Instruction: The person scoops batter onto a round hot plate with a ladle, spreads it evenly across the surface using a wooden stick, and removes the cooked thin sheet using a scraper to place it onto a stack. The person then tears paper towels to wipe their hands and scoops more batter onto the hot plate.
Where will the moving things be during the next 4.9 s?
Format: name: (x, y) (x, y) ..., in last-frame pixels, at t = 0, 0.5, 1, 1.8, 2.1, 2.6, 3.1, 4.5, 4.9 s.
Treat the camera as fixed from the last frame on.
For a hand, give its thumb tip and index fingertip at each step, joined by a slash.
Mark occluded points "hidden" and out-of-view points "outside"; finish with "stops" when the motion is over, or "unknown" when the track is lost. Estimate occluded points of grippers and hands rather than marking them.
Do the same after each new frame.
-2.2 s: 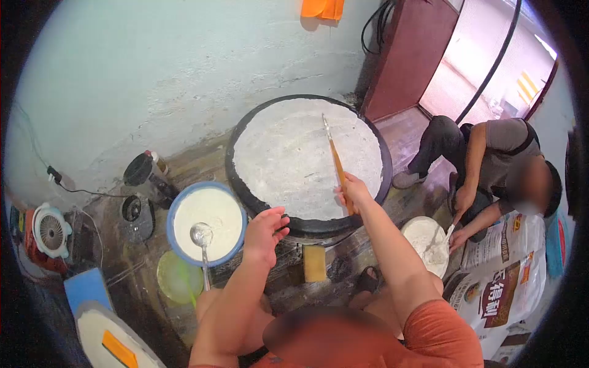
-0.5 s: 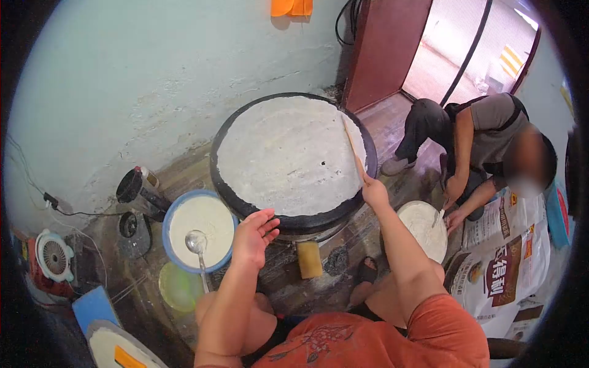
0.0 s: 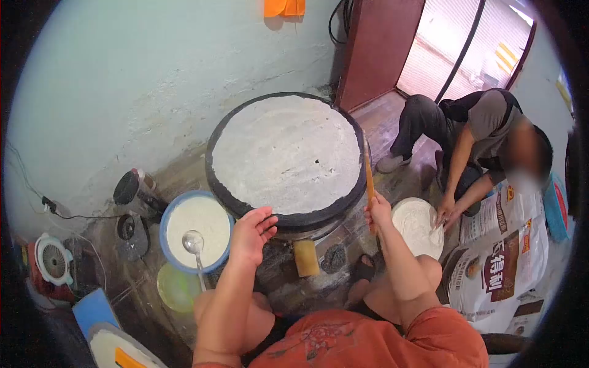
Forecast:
wooden spreading stick: (370, 182) (344, 202) (352, 205) (335, 210) (322, 222) (302, 192) (287, 157) (214, 227) (211, 236)
left hand: (264, 213)/(269, 209) (266, 216)/(272, 213) (265, 219)/(272, 215) (261, 223)/(269, 219) (263, 224)/(270, 219) (264, 223)/(271, 219) (269, 223)/(277, 218) (255, 223)/(263, 214) (225, 220)/(232, 212)
right hand: (375, 197)/(373, 188) (366, 240)/(362, 231) (371, 244)/(367, 235) (348, 254)/(348, 240) (352, 263)/(351, 249) (321, 218)/(317, 208) (297, 171)/(292, 166) (229, 258)/(224, 243) (287, 292)/(284, 286)

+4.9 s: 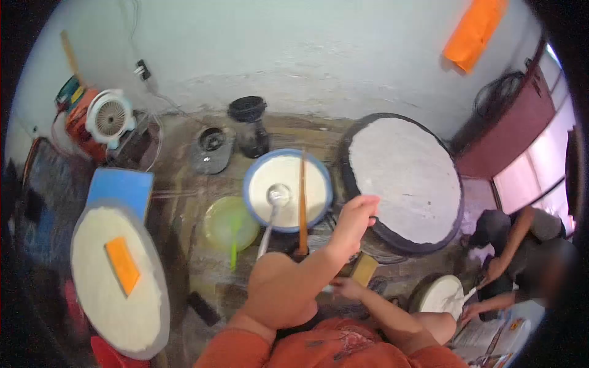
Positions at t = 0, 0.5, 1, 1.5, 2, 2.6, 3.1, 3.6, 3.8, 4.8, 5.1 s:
orange scraper: (122, 265) (122, 265) (120, 259) (209, 224) (417, 258) (479, 206) (465, 194) (475, 222) (470, 220) hidden hidden
left hand: (378, 206)/(381, 202) (160, 232)/(151, 221) (135, 279)/(133, 283) (184, 264)/(184, 255) (367, 285)/(376, 264) (333, 262)/(327, 246) (350, 252)/(343, 244) (348, 253)/(340, 244) (342, 251)/(335, 242) unknown
right hand: (334, 290)/(332, 283) (346, 303)/(345, 295) (340, 302)/(340, 293) (354, 288)/(362, 267) (417, 270)/(420, 261) (477, 219)/(481, 219) (463, 208)/(466, 207) (481, 226)/(487, 223) (474, 224)/(483, 218) unknown

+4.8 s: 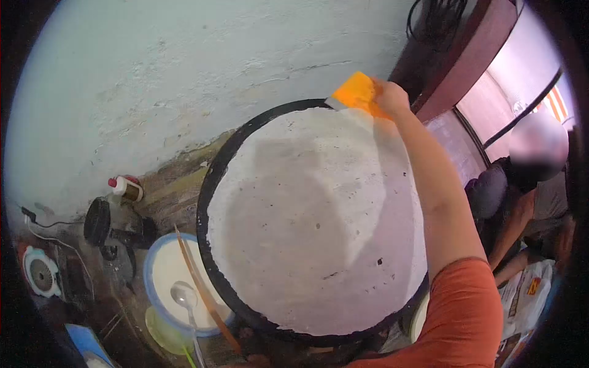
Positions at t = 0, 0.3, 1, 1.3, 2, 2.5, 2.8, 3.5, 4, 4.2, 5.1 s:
orange scraper: hidden hidden (327, 348) (455, 262) outside outside outside outside stops
thin round pancake sheet: (318, 221) (318, 221) (318, 221) (318, 221) (318, 221) (336, 205) (369, 188) (298, 237) (219, 251) (191, 251) (319, 234)

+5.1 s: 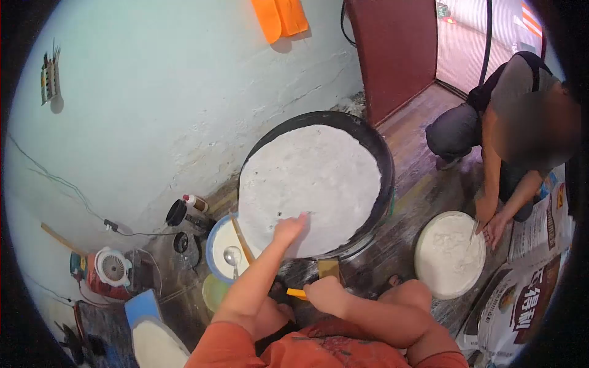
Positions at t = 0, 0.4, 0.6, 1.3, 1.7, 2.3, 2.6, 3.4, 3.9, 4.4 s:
left hand: (305, 216)/(298, 223) (300, 235)/(293, 221) (298, 259)/(298, 230) (285, 250)/(294, 229) (285, 245)/(294, 225) stops

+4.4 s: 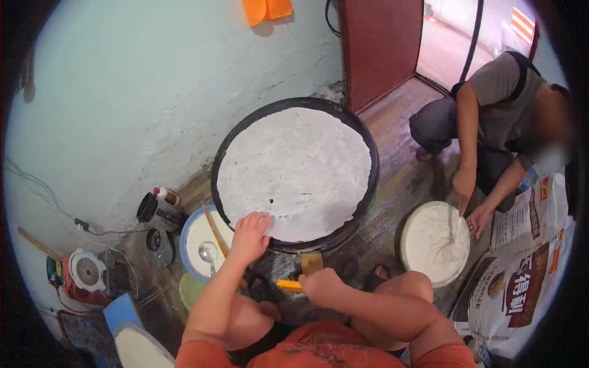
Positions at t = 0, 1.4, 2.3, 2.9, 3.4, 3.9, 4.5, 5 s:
orange scraper: (290, 285) (349, 274) (225, 281) outside (181, 314) (169, 311) (148, 355) (160, 365)
thin round pancake sheet: (294, 174) (289, 173) (192, 228) (129, 366) outside stops
left hand: (269, 237)/(271, 218) (264, 237)/(266, 232) (110, 243)/(113, 242) unknown
right hand: (307, 289)/(311, 284) (357, 246)/(372, 222) (189, 236)/(192, 226) (132, 357)/(121, 351) (153, 305)/(154, 300) (162, 310)/(167, 313) (179, 328)/(176, 320) (195, 325)/(206, 324)

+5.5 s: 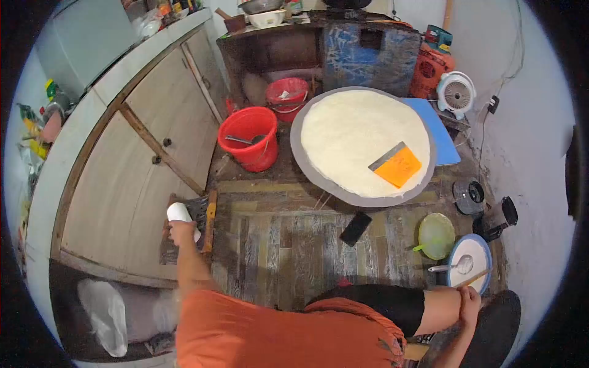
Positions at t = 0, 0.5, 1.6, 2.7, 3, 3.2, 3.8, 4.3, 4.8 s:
white paper towel roll: (182, 221) (372, 195) (217, 179) hidden hidden hidden hidden hidden hidden
left hand: (193, 219)/(176, 217) (353, 206)/(367, 194) (225, 183)/(203, 172) (477, 362)/(466, 359) unknown
right hand: (468, 286)/(461, 293) (442, 262)/(439, 249) (432, 275)/(423, 276) unknown

